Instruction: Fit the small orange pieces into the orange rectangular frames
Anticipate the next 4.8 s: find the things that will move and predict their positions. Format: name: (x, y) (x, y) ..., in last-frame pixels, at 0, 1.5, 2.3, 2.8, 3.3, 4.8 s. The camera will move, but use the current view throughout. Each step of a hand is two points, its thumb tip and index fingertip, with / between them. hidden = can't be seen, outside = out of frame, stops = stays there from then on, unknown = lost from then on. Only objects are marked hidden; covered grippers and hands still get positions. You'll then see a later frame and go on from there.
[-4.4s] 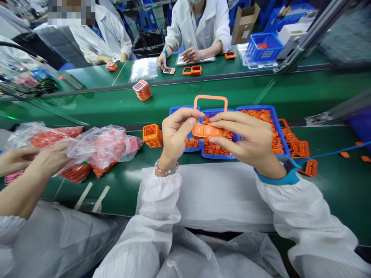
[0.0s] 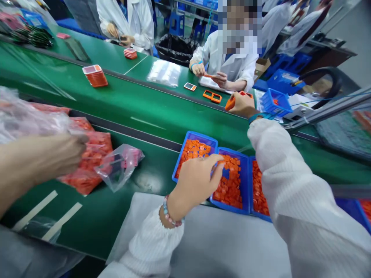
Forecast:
orange rectangular frame: hidden hidden outside outside (323, 220) (230, 165)
left hand: (221, 165)/(223, 161) (213, 165)/(216, 165) (268, 227)/(268, 212) (280, 254)/(278, 231) (299, 257)/(280, 210) (250, 191)/(232, 188)
right hand: (228, 111)/(230, 100) (240, 91)/(241, 88) (317, 197)/(311, 186) (307, 235)/(308, 238) outside/(353, 220) (267, 192)/(264, 185)

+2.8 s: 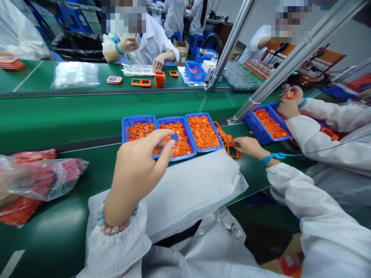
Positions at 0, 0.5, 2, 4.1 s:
orange rectangular frame: (234, 151) (197, 118) (154, 122) hidden
left hand: (170, 143)/(173, 135) (181, 139)/(175, 125) (159, 126)/(152, 132) unknown
right hand: (236, 147)/(236, 148) (191, 110)/(193, 105) (199, 132)/(196, 129) unknown

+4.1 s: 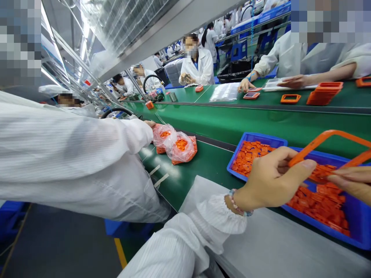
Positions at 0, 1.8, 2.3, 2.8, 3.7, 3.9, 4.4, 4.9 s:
orange rectangular frame: hidden (326, 149) (312, 138) (297, 133) (255, 155) (269, 155) (280, 156) (284, 159)

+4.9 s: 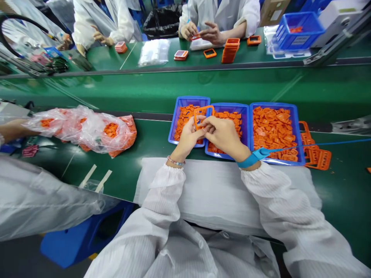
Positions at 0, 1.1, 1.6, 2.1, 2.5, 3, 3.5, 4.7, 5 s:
orange rectangular frame: (203, 118) (202, 117) (197, 115) (202, 117) (213, 110) (222, 103) (219, 105) (206, 115) (207, 114)
left hand: (208, 130)/(205, 119) (206, 123)/(202, 118) (202, 121)/(197, 115) (209, 127)/(201, 116) (198, 121)/(187, 105) (193, 139)/(200, 136) (194, 140)/(199, 141) (201, 125)/(202, 122) (201, 126)/(204, 123)
right hand: (205, 131)/(200, 129) (207, 126)/(202, 128) (204, 126)/(200, 115) (201, 125)/(201, 111) (206, 116)/(206, 115) (214, 109)/(214, 112) (210, 110)/(214, 114) (199, 122)/(202, 124) (199, 119)/(205, 123)

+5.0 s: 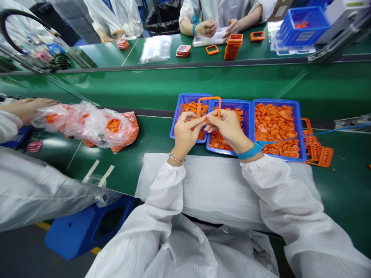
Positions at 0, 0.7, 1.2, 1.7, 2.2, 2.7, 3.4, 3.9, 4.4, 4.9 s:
orange rectangular frame: (209, 110) (208, 111) (209, 108) (203, 114) (202, 113) (204, 115) (161, 119) (163, 122) stops
left hand: (203, 122)/(206, 118) (211, 126)/(203, 121) (207, 125)/(197, 112) (203, 120)/(200, 126) (183, 117)/(190, 135) (187, 127)/(185, 114) (165, 125)/(160, 119) (170, 117)/(165, 112) (205, 99)/(206, 91) (205, 102)/(207, 98)
right hand: (201, 114)/(207, 119) (206, 110)/(208, 123) (205, 112)/(206, 121) (201, 114)/(205, 127) (214, 101)/(191, 122) (213, 110)/(194, 121) (220, 117)/(211, 109) outside (341, 128)/(337, 124) (320, 151)/(324, 143)

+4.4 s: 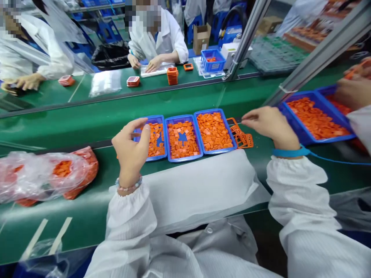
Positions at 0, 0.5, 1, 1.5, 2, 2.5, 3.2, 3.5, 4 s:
orange rectangular frame: (245, 140) (247, 139) (216, 111) (152, 142) (154, 139) (154, 138) (157, 138) stops
left hand: (147, 126)/(147, 119) (148, 128)/(150, 124) (163, 137)/(167, 140) (161, 144)/(159, 145) (163, 145)/(159, 141) (161, 145)/(160, 141) (160, 144)/(161, 144) stops
right hand: (244, 123)/(242, 120) (247, 139)/(248, 132) (222, 116)/(221, 118) (192, 121)/(190, 119) (214, 121)/(213, 117) (213, 122)/(211, 118) (208, 123)/(205, 123) (209, 124)/(205, 125) (207, 125)/(205, 127)

